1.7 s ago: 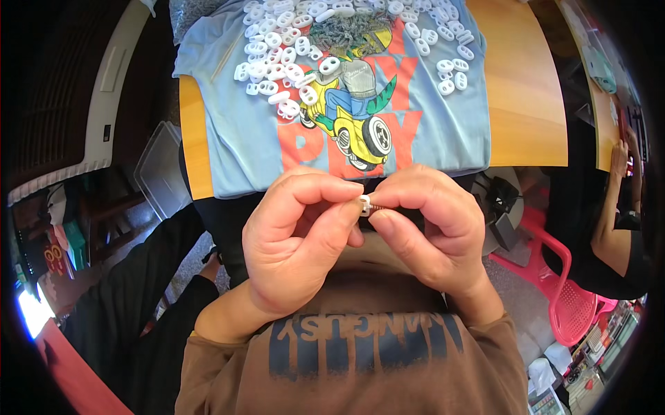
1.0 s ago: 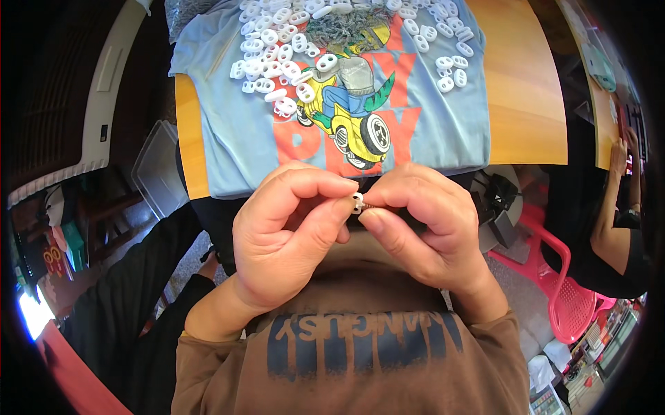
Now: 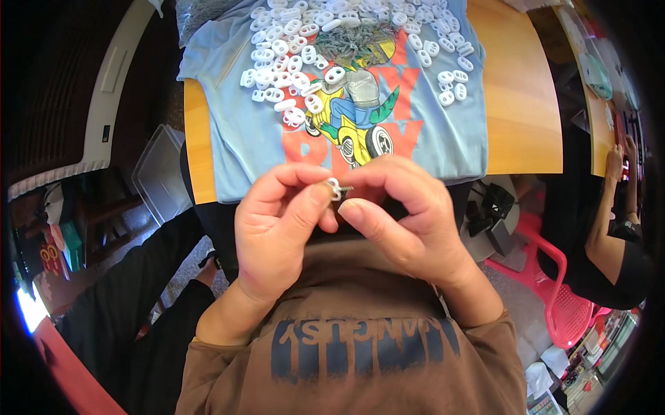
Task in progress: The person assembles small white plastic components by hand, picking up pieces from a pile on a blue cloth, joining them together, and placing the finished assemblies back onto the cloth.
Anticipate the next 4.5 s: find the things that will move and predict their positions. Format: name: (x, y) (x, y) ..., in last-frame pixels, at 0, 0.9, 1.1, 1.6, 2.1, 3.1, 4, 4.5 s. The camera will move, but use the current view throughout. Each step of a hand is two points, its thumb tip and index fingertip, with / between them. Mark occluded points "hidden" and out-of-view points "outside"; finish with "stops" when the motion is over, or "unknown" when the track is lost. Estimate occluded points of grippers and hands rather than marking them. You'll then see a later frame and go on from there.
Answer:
white plastic cord-lock plunger: (334, 189) (292, 194) (296, 196) (328, 203) (352, 209) (371, 220) (378, 219) (379, 221)
small metal spring: (346, 189) (306, 193) (311, 196) (344, 204) (366, 210) (382, 219) hidden hidden
white oval cord-lock housing: (335, 75) (334, 73) (338, 74) (366, 195) (386, 205) (411, 224) (399, 223) (400, 218)
left hand: (319, 186)/(322, 170) (278, 193)/(281, 175) (281, 196)/(284, 177) (307, 196)/(307, 173) (329, 198)/(342, 178) (353, 215)/(366, 192) (363, 214)/(368, 195) (370, 234)/(371, 202)
right hand: (352, 199)/(357, 186) (348, 75)/(345, 67) (349, 76)/(344, 66) (390, 178)/(354, 159) (400, 202)/(376, 181) (408, 237)/(416, 192) (389, 224)/(408, 203) (396, 232)/(413, 199)

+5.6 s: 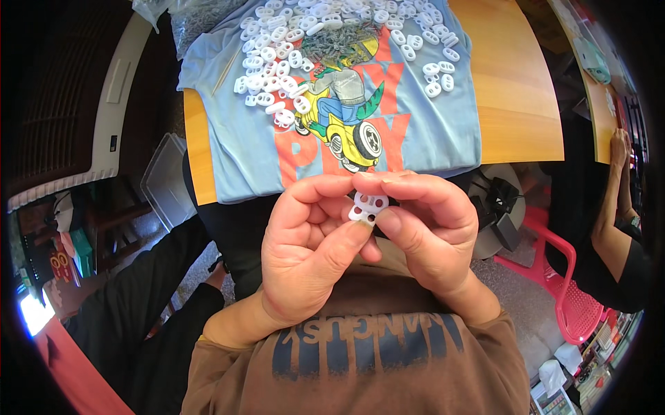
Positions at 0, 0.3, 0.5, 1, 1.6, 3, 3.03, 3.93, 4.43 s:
white plastic cord-lock plunger: (363, 216) (364, 218) (364, 217) (369, 219) (369, 225) stops
white oval cord-lock housing: (371, 201) (372, 204) (371, 204) (374, 205) (372, 210) (372, 207) (372, 206) (369, 212) (370, 217)
left hand: (357, 226)/(346, 180) (359, 230)/(346, 181) (360, 231)/(344, 182) (360, 233)/(354, 177) (358, 230)/(356, 182) (356, 237)/(342, 189) (356, 239)/(343, 191) (361, 244)/(346, 205) (360, 248)/(344, 213)
right hand: (384, 222)/(380, 182) (389, 221)/(383, 183) (389, 223)/(381, 186) (388, 216)/(380, 188) (378, 237)/(379, 193) (371, 243)/(370, 184) (371, 242)/(370, 184) (373, 233)/(369, 190) (370, 234)/(368, 198)

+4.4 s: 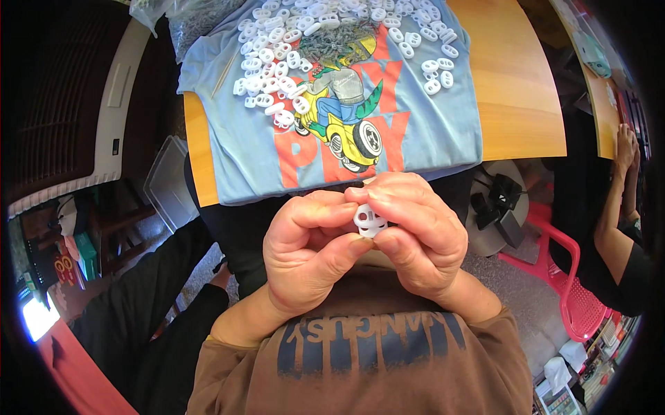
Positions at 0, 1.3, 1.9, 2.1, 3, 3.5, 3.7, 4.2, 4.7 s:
white plastic cord-lock plunger: (371, 227) (358, 225) (365, 204) (368, 191) hidden hidden hidden hidden hidden
white oval cord-lock housing: (369, 217) (359, 215) (364, 195) (367, 182) hidden hidden hidden hidden hidden
left hand: (360, 248)/(343, 213) (352, 240)/(337, 215) (353, 215)/(340, 189) (352, 194)/(342, 170) unknown
right hand: (370, 233)/(367, 198) (358, 233)/(357, 197) (366, 210)/(370, 174) (365, 206)/(372, 157) (423, 134)/(430, 117) (418, 133)/(426, 119) (416, 132)/(422, 117) (415, 135)/(425, 122) (418, 126)/(427, 109)

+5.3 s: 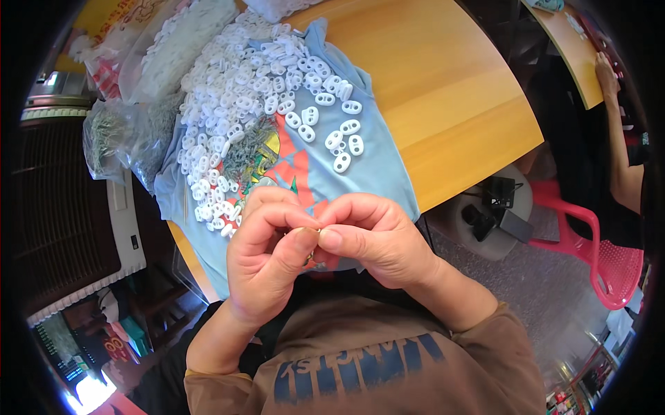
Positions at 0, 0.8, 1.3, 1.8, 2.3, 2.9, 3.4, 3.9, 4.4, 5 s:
small metal spring: (317, 230) (359, 211) (354, 209) (355, 208) (327, 294) (324, 301) (325, 300) (323, 302) stops
white plastic cord-lock plunger: (338, 149) (338, 149) (331, 190) (323, 239) (315, 292) (313, 299) (317, 300) (316, 303) (312, 304) (311, 306)
left hand: (306, 233)/(311, 225) (326, 151)/(333, 138) (333, 150)/(336, 139) (331, 155)/(331, 144) (301, 292)/(315, 271) (299, 298)/(310, 283) (305, 299)/(316, 287) (303, 300)/(310, 293) (303, 308)/(304, 292) (304, 310)/(303, 292)
right hand: (330, 228)/(312, 225) (359, 219)/(363, 216) (358, 216)/(363, 213) (357, 215)/(359, 211) (330, 296)/(332, 293) (327, 305)/(333, 302) (328, 302)/(336, 300) (329, 300)/(337, 301) (324, 305)/(330, 302) (324, 300)/(323, 300)

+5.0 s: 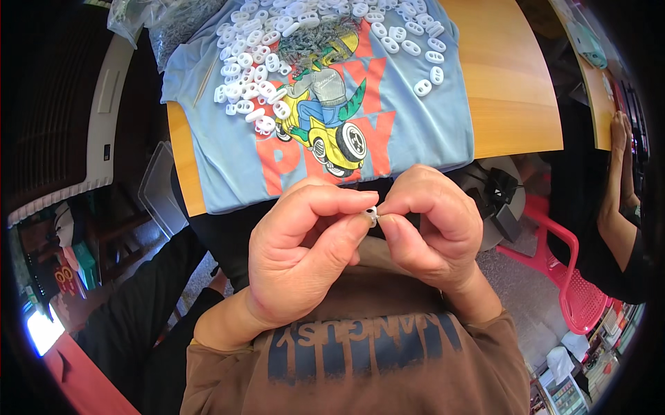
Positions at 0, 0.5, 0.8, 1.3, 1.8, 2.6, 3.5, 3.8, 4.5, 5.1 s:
small metal spring: (378, 217) (376, 211) (383, 216) (363, 198) (340, 198) (348, 220) (348, 212) (351, 215) (339, 222) (351, 227)
white plastic cord-lock plunger: (371, 216) (367, 207) (372, 213) (352, 195) (330, 200) (336, 219) (336, 212) (338, 217) (330, 221) (336, 228)
white oval cord-lock housing: (423, 87) (423, 87) (423, 87) (423, 87) (414, 77) (378, 195) (362, 207) (362, 200) (348, 220) (365, 222)
left hand: (358, 222)/(370, 193) (358, 214)/(365, 188) (360, 218)/(367, 191) (343, 200)/(352, 178) (320, 197)/(325, 177) (321, 216)/(330, 191) (322, 213)/(330, 185) (322, 214)/(327, 190) (314, 217)/(321, 197) (331, 226)/(332, 205)
right hand: (380, 216)/(390, 210) (380, 215)/(384, 208) (380, 221)/(386, 210) (366, 203)/(370, 190) (430, 90)/(424, 74) (410, 188)/(363, 167) (379, 220)/(355, 192) (375, 208)/(359, 183) (359, 237)/(349, 206) (362, 237)/(369, 195)

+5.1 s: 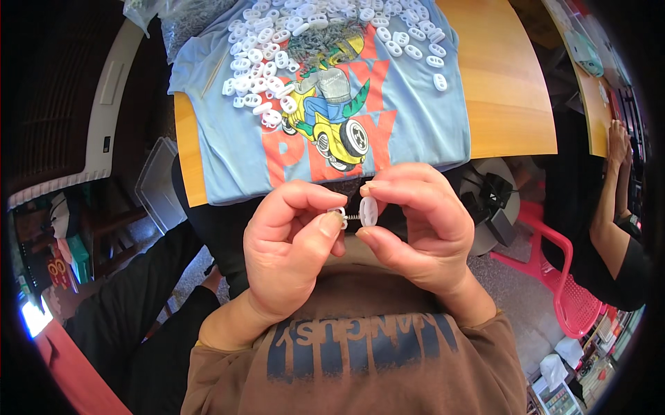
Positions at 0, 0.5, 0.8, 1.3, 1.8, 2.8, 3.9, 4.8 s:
white plastic cord-lock plunger: (339, 217) (341, 219) (340, 216) (344, 216) (352, 218) (349, 222) (351, 223) (361, 227)
white oval cord-lock housing: (368, 212) (366, 212) (367, 210) (362, 210) (368, 212) (350, 206) (354, 208) (363, 209)
left hand: (334, 215)/(335, 195) (335, 216)/(337, 197) (334, 214)/(335, 196) (339, 214)/(338, 196) (337, 224)/(348, 198) (340, 232)/(335, 180) (348, 230)/(334, 189) (351, 242)/(344, 176)
right hand: (363, 227)/(373, 183) (366, 220)/(369, 182) (369, 214)/(370, 183) (366, 212)/(368, 186) (366, 227)/(372, 186) (358, 235)/(355, 192) (367, 222)/(371, 198) (370, 235)/(371, 194)

